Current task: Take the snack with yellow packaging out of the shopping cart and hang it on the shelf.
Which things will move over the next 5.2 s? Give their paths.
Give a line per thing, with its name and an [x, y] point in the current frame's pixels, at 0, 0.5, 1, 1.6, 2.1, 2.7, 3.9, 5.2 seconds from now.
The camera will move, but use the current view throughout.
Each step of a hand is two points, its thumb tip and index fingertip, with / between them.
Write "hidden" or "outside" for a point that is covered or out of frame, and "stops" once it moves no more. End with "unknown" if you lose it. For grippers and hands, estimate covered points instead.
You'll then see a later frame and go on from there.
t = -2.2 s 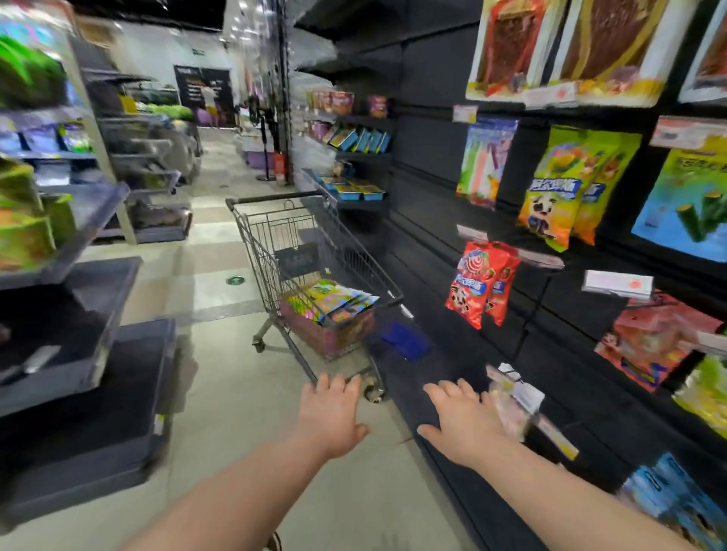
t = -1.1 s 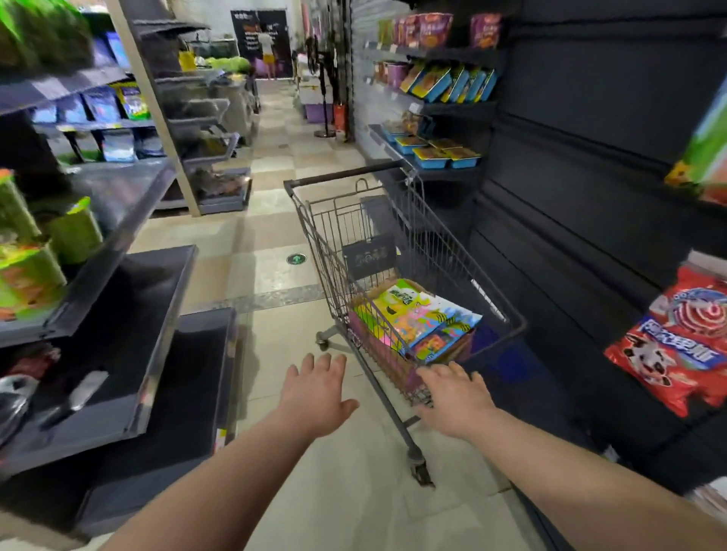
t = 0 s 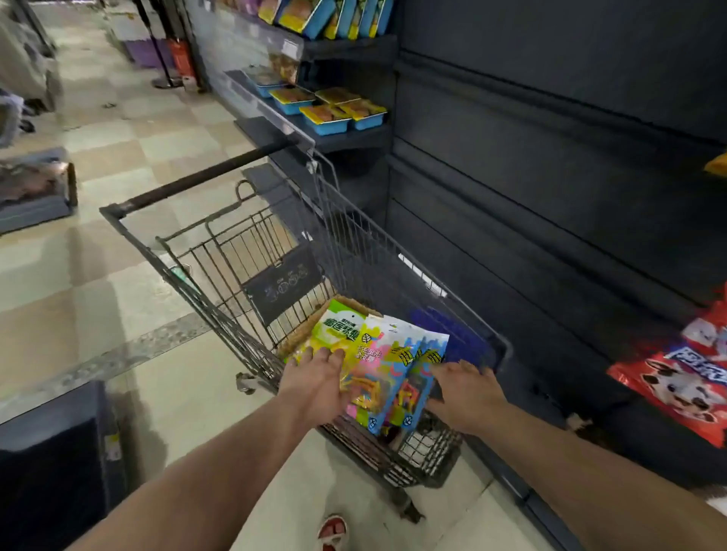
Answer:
yellow gummy worm bag: [378, 369] [378, 369] [378, 369] [378, 369] [382, 370] [427, 376] [429, 376] [520, 370]
yellow gummy worm bag: hidden hidden hidden hidden hidden [374, 362] [369, 366] [425, 320]
left hand: [357, 386]/[340, 344] [347, 363]/[337, 333] [350, 368]/[339, 345] [362, 371]/[350, 357] [366, 369]/[350, 361] [370, 371]/[353, 359] [374, 368]/[361, 368] [411, 328]/[414, 317]
right hand: [421, 395]/[428, 366] [405, 385]/[410, 356] [392, 382]/[405, 379] [406, 382]/[407, 387] [398, 376]/[403, 384] [437, 383]/[446, 389] [446, 384]/[452, 381] [544, 386]/[548, 389]

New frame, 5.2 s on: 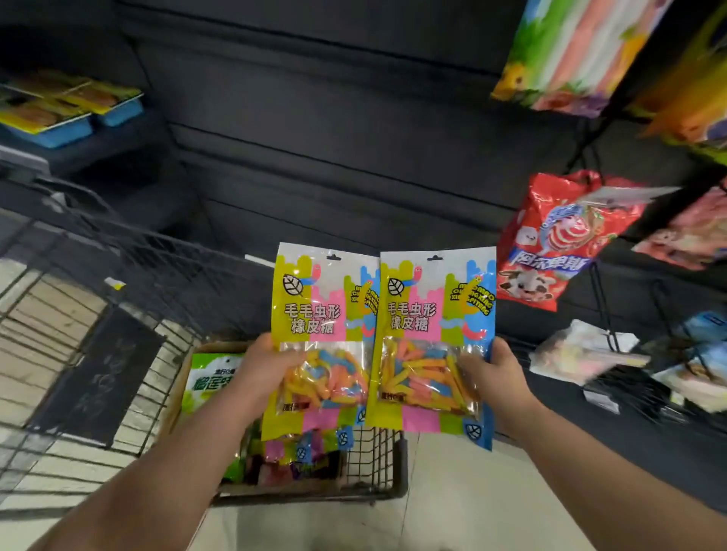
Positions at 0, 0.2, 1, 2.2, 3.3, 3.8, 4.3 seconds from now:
yellow gummy worm bag: [434, 343] [501, 358] outside outside outside outside outside
yellow gummy worm bag: [323, 343] [377, 337] outside outside outside outside outside
left hand: [312, 361]/[310, 347] [362, 352]/[361, 336] outside outside outside outside outside
right hand: [460, 349]/[464, 348] [528, 365]/[532, 364] outside outside outside outside outside

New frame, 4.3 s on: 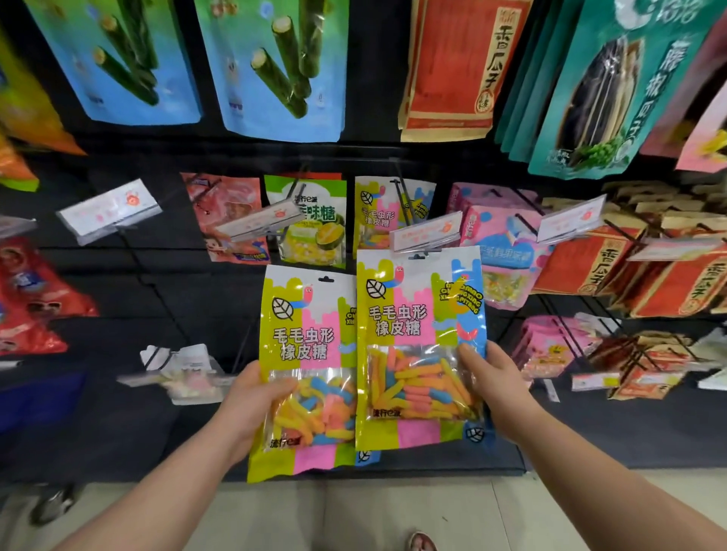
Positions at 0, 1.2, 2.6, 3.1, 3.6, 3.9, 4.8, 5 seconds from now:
yellow gummy worm bag: [421, 348] [408, 287] hidden [374, 228] hidden hidden hidden hidden
yellow gummy worm bag: [309, 370] [313, 360] [415, 333] [414, 321] [404, 281] [402, 271] stops
left hand: [296, 383]/[293, 368] [295, 378]/[296, 362] [387, 354]/[382, 337] [389, 339]/[383, 324] [386, 291]/[374, 289] [384, 288]/[367, 279] [352, 343]/[336, 292] [323, 358]/[303, 302]
right hand: [458, 343]/[451, 343] [434, 296]/[435, 298] [455, 334]/[448, 330] [451, 321]/[445, 320] [431, 276]/[430, 281] [428, 271]/[430, 276] [390, 336]/[397, 293] [365, 348]/[370, 308]

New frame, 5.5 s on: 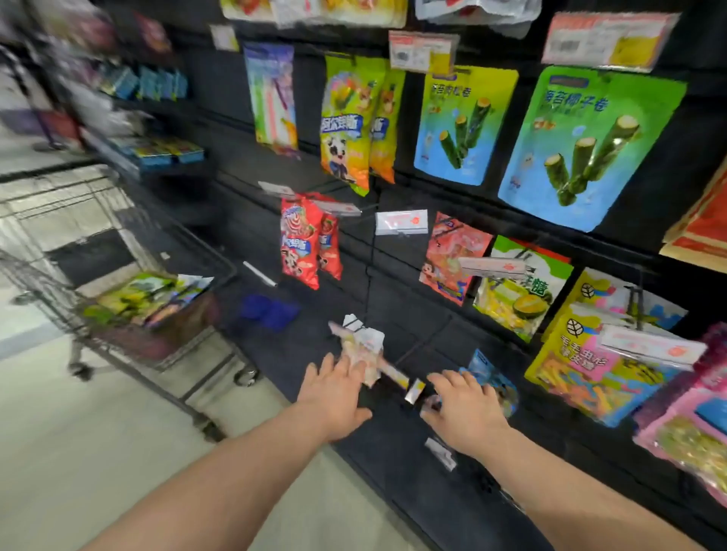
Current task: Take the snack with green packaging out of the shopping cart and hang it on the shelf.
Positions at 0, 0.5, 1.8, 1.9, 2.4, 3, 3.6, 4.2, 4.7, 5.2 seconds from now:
left hand: [370, 406]/[360, 354] [212, 447]/[194, 393] [20, 326]/[8, 299] [44, 309]/[33, 284] [99, 279]/[97, 262] [123, 273]/[129, 264] [144, 298]/[149, 294] [159, 304]/[159, 310] [164, 305]/[160, 306] [150, 304]/[154, 304]
right hand: [421, 405]/[427, 368] [279, 416]/[283, 375] [86, 305]/[99, 289] [103, 292]/[114, 279] [150, 266]/[160, 255] [160, 269]/[174, 266] [170, 297]/[188, 297] [183, 298]/[184, 302] [185, 297]/[191, 299] [185, 296]/[190, 296]

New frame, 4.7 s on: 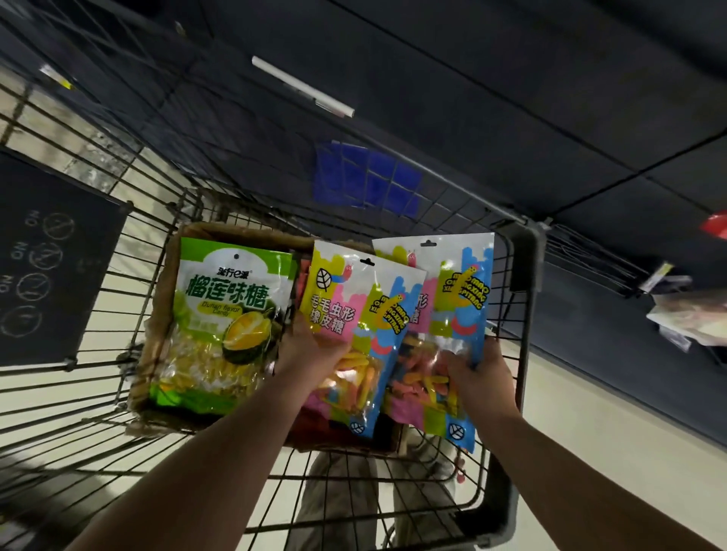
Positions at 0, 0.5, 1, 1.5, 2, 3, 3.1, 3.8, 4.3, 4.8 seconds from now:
yellow gummy worm bag: [440, 339] [451, 343] [477, 331] outside outside hidden hidden hidden hidden outside
yellow gummy worm bag: [354, 339] [351, 347] [336, 323] [513, 345] outside outside outside outside outside outside
left hand: [355, 343]/[303, 314] [337, 363]/[328, 348] [330, 339]/[305, 328] [504, 380]/[483, 342] outside outside outside outside outside outside
right hand: [445, 348]/[456, 344] [453, 352]/[464, 346] [495, 338]/[494, 346] outside outside unknown

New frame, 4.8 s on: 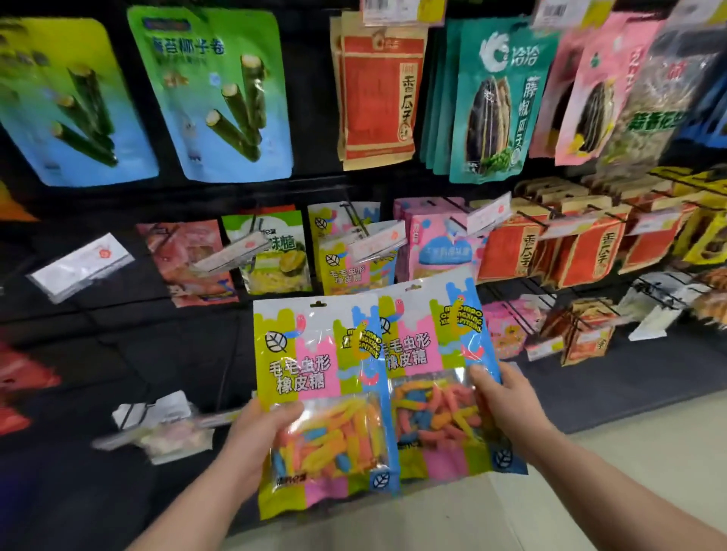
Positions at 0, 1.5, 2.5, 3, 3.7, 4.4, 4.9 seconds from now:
yellow gummy worm bag: [441, 375] [383, 298] [353, 256] [353, 256] hidden hidden hidden
yellow gummy worm bag: [324, 400] [326, 357] [384, 336] [383, 326] [377, 309] [363, 283] [364, 279]
left hand: [304, 409]/[305, 394] [316, 376]/[314, 360] [366, 364]/[364, 346] [365, 353]/[360, 338] [364, 326]/[355, 319] [353, 303]/[330, 299] [353, 318]/[331, 289]
right hand: [471, 365]/[469, 378] [403, 294]/[400, 301] [416, 335]/[411, 329] [415, 322]/[410, 319] [405, 298]/[403, 300] [390, 279]/[396, 286] [389, 308]/[394, 277]

